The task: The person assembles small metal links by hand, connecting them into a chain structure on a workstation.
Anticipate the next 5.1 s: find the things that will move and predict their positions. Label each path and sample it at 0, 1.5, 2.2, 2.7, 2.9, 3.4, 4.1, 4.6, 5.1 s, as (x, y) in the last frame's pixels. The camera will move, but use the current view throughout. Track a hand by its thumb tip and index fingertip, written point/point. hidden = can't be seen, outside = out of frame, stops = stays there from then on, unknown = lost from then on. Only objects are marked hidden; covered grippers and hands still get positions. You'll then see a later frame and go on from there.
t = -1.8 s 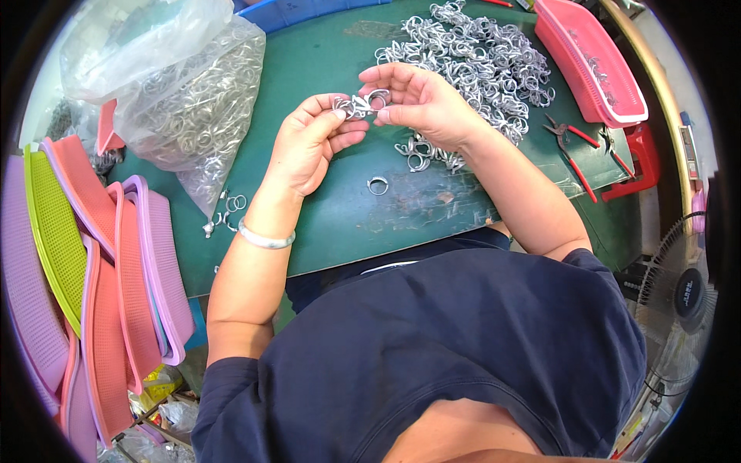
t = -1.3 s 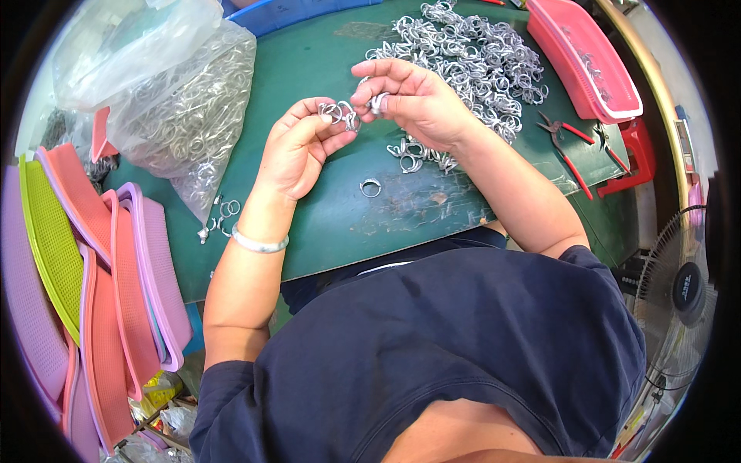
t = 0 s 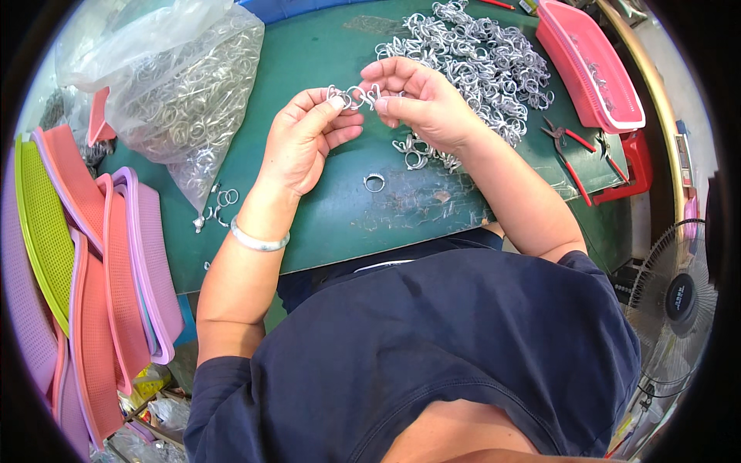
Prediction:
small bunch of silver metal links: (354, 97) (361, 104) (358, 102) (332, 121) (311, 120) hidden hidden hidden hidden
silver ring link: (374, 182) (374, 182) (374, 182) (374, 182) (374, 182) (374, 182) (365, 179) (349, 152) (333, 110)
small bunch of silver metal links: hidden hidden hidden hidden hidden (404, 143) (406, 149) (404, 129) (375, 100)
left hand: (335, 98)/(341, 97) (353, 117)/(343, 78) (353, 114)/(341, 77) (305, 81)/(354, 84) (303, 85)/(327, 85) unknown
right hand: (378, 102)/(365, 79) (382, 111)/(380, 103) (382, 103)/(373, 96) (349, 112)/(325, 96) (382, 129)/(362, 101) (425, 153)/(409, 139) (414, 159)/(403, 142) (410, 143)/(400, 125) (383, 116)/(369, 83)

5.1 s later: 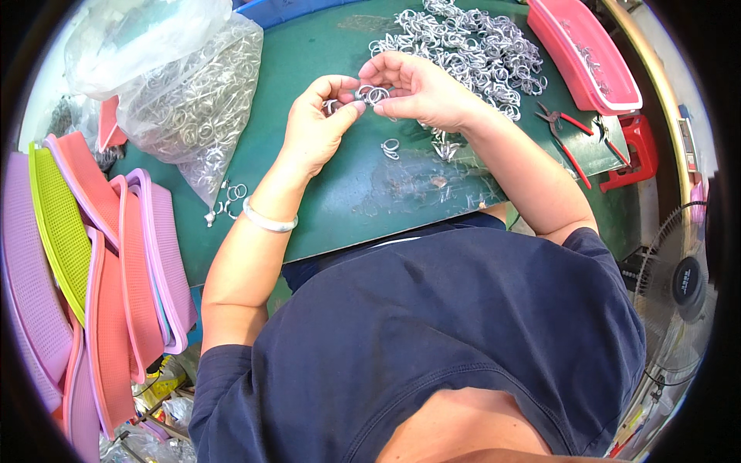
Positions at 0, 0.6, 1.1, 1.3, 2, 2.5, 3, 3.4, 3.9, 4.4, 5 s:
small bunch of silver metal links: (370, 95) (366, 105) (370, 110) (386, 107) (379, 96) (393, 100) (391, 104) (391, 105) (391, 105) (380, 112) (379, 99)
left hand: (359, 107)/(357, 87) (357, 111)/(351, 98) (338, 99)/(340, 96) (326, 100)/(331, 90) (346, 109)/(353, 107) (343, 108)/(350, 97) (333, 105)/(348, 92) (326, 101)/(348, 88) (347, 117)/(351, 83) (351, 104)/(356, 94) (373, 117)/(369, 102)
right hand: (378, 109)/(364, 79) (379, 101)/(359, 75) (383, 93)/(363, 75) (385, 90)/(363, 74) (392, 81)/(369, 63) (406, 93)/(372, 66) (408, 99)/(369, 70) (404, 99)/(367, 71) (405, 103)/(370, 73) (386, 93)/(357, 73) (383, 80)/(356, 56)

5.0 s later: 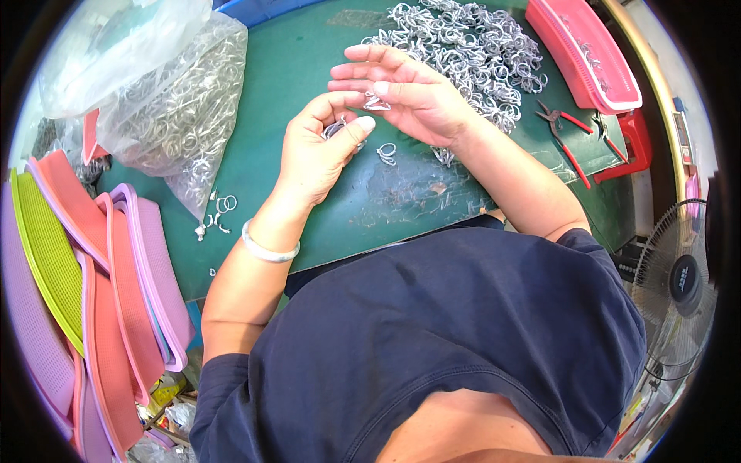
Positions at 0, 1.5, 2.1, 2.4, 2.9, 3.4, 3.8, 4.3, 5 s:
small bunch of silver metal links: (374, 102) (347, 112) (346, 106) (350, 104) (352, 102) (351, 101) (349, 102) (347, 102) (313, 128)
left hand: (368, 121)/(363, 104) (354, 128)/(351, 108) (351, 127)/(344, 99) (348, 127)/(344, 97) (351, 126)/(340, 90) (356, 121)/(349, 107) (354, 123)/(340, 98) (355, 121)/(340, 105) (302, 101)/(326, 89)
right hand: (379, 82)/(348, 55) (366, 120)/(364, 111) (368, 108)/(368, 94) (369, 107)/(365, 75) (371, 112)/(365, 64) (371, 110)/(361, 64) (368, 114)/(358, 88) (365, 115)/(359, 96) (405, 154)/(390, 138)

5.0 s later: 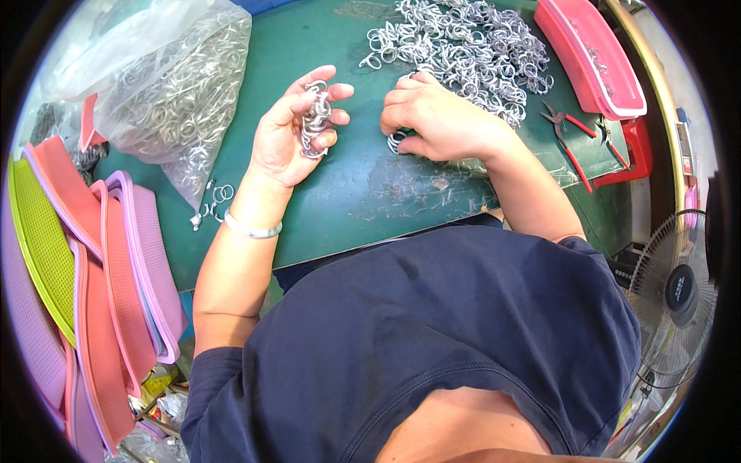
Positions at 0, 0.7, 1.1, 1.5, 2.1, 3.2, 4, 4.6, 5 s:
small bunch of silver metal links: (315, 118) (345, 117) (324, 131) (351, 97) hidden hidden hidden hidden hidden
silver ring link: (397, 141) (360, 108) hidden hidden hidden hidden hidden hidden hidden
small bunch of silver metal links: hidden hidden (370, 49) (375, 48) (383, 45) (341, 81) (345, 87) (350, 71) (349, 68)
left hand: (305, 90)/(331, 79) (364, 121)/(363, 109) (337, 103)/(340, 94) (364, 109)/(349, 89) unknown
right hand: (408, 148)/(393, 131) (391, 100)/(381, 67) (391, 113)/(372, 90) (386, 85)/(369, 50) (373, 83)/(360, 75) (365, 87)/(357, 70) (370, 82)/(371, 84) (374, 61)/(372, 63) (374, 63)/(370, 63)

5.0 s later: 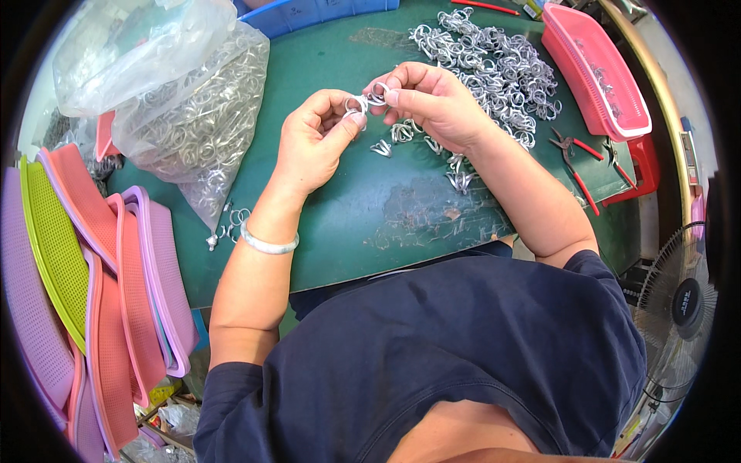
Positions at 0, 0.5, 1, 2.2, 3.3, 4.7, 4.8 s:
small bunch of silver metal links: (366, 101) (356, 111) (358, 113) (347, 118) (368, 106) stops
left hand: (358, 116)/(359, 107) (351, 108)/(360, 109) (366, 119)/(366, 113) (373, 121)/(364, 92) (375, 124)/(365, 101) (375, 128)/(350, 78) (376, 128)/(348, 79)
right hand: (389, 94)/(386, 95) (387, 106)/(376, 74) (381, 118)/(367, 74) (391, 99)/(379, 83) (385, 97)/(379, 90) (380, 104)/(376, 103) (380, 102)/(376, 101)

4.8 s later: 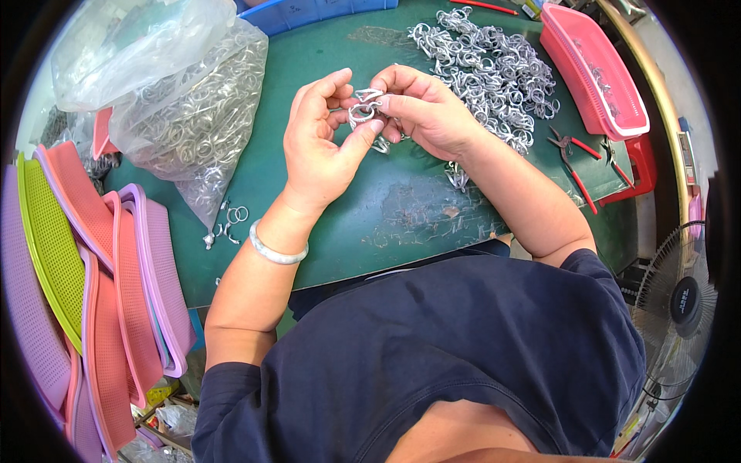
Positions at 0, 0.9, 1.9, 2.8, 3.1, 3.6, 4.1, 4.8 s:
small bunch of silver metal links: (365, 108) (366, 102) (322, 122) (310, 126) (333, 126) (340, 137) (325, 125) (354, 135)
silver ring link: (381, 146) (381, 146) (381, 146) (376, 146) (367, 116) (341, 101) (359, 113) (365, 119)
silver ring link: hidden hidden hidden (394, 108) (395, 101) (388, 103) (384, 99) (372, 115)
left hand: (375, 126)/(348, 76) (363, 115)/(348, 82) (357, 111)/(357, 106) (367, 144)/(365, 134) (368, 114)/(365, 112) (347, 103)/(345, 101) (359, 114)/(354, 106) (345, 100)/(366, 104)
right hand: (379, 100)/(375, 98) (380, 100)/(375, 97) (402, 107)/(378, 92) (402, 107)/(394, 102) (394, 101)/(383, 85) (394, 101)/(376, 85) (398, 99)/(373, 66) (390, 106)/(362, 78)

